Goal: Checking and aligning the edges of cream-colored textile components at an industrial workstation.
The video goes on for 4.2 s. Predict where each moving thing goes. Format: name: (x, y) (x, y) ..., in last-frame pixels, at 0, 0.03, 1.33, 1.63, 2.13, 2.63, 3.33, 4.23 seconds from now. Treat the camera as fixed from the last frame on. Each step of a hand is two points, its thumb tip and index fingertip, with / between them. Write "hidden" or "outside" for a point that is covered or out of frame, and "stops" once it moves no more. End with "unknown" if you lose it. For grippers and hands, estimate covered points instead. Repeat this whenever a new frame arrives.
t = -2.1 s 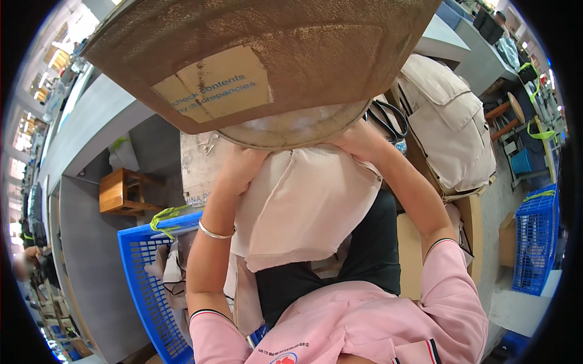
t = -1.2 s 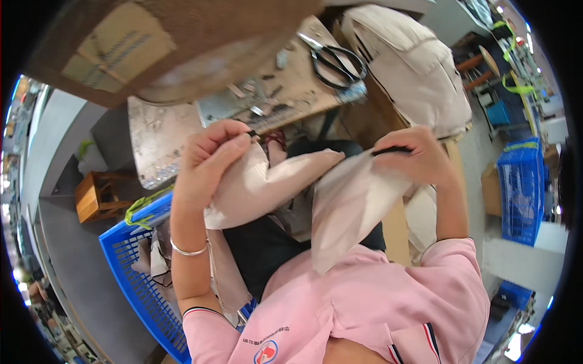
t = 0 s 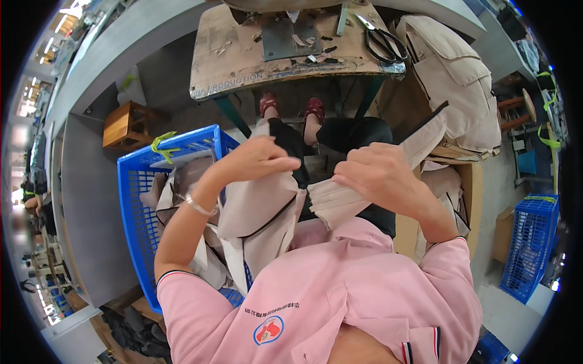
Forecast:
cream fabric panel with black trim: (373, 177) (373, 179) (308, 205) (247, 218) (233, 219) (276, 185) (351, 167) (400, 165)
cream fabric panel with black trim: (260, 202) (260, 203) (227, 280) (202, 295) (199, 303) (243, 277) (189, 184) (243, 174)
chain of cream fabric panels: (205, 227) (205, 228) (186, 222) (165, 242) (160, 250) (192, 243) (146, 286) (215, 253)
left hand: (295, 165)/(283, 168) (288, 170)/(275, 173) (189, 269)/(188, 262) (139, 282)/(135, 276) (128, 269)/(129, 266) (214, 241)/(217, 236) (75, 283)/(77, 282) (278, 235)/(269, 221)
right hand: (339, 182)/(345, 177) (339, 180)/(345, 176) (256, 211)/(256, 203) (200, 216)/(201, 207) (177, 212)/(178, 202) (236, 196)/(238, 194) (313, 174)/(315, 170) (342, 191)/(347, 186)

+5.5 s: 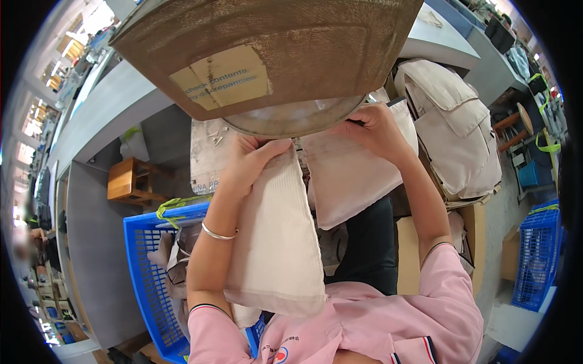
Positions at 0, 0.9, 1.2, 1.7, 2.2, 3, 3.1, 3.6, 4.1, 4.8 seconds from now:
cream fabric panel with black trim: (355, 168) (390, 187) (465, 236) hidden hidden (458, 247) stops
cream fabric panel with black trim: (276, 237) (312, 245) (355, 276) (334, 306) (361, 304) (366, 256) (372, 261) (390, 238) (356, 181) (360, 170)
chain of cream fabric panels: (182, 264) (194, 258) (215, 283) (217, 312) (210, 315) (256, 297) (266, 293) (283, 276) (271, 236) (274, 224)
left hand: (289, 144)/(291, 139) (274, 152)/(277, 150) (294, 176)/(291, 172) (378, 246)/(383, 238) (300, 280)/(301, 274) (365, 275)/(362, 273) (356, 273)/(354, 271) (318, 201)/(318, 194) (288, 141)/(287, 129) (250, 117)/(249, 110)
right hand: (338, 127)/(334, 123) (390, 153)/(390, 149) (468, 193)/(471, 187) (387, 250)/(378, 242) (455, 222)/(449, 210) (415, 258)/(425, 233) (369, 275)/(375, 254) (364, 180)/(356, 174) (320, 127)/(320, 118) (341, 115)/(340, 106)

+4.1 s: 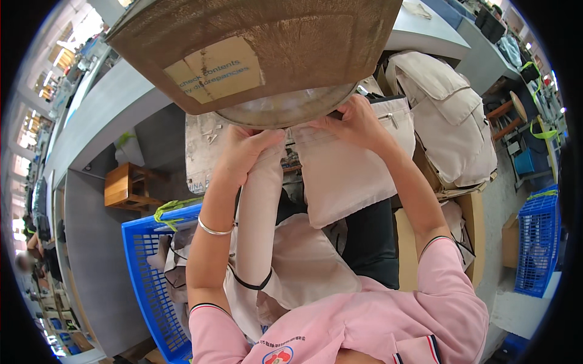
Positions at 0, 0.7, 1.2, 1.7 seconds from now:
cream fabric panel with black trim: (351, 168) (354, 157) (463, 231) (415, 302)
chain of cream fabric panels: (269, 232) (272, 219) (288, 266) (294, 290)
left hand: (281, 135)/(280, 124) (243, 114)/(242, 107) (284, 193)/(289, 190) (317, 289)/(317, 269)
right hand: (312, 121)/(312, 112) (333, 108)/(332, 99) (465, 190)/(469, 183) (341, 242)/(334, 237)

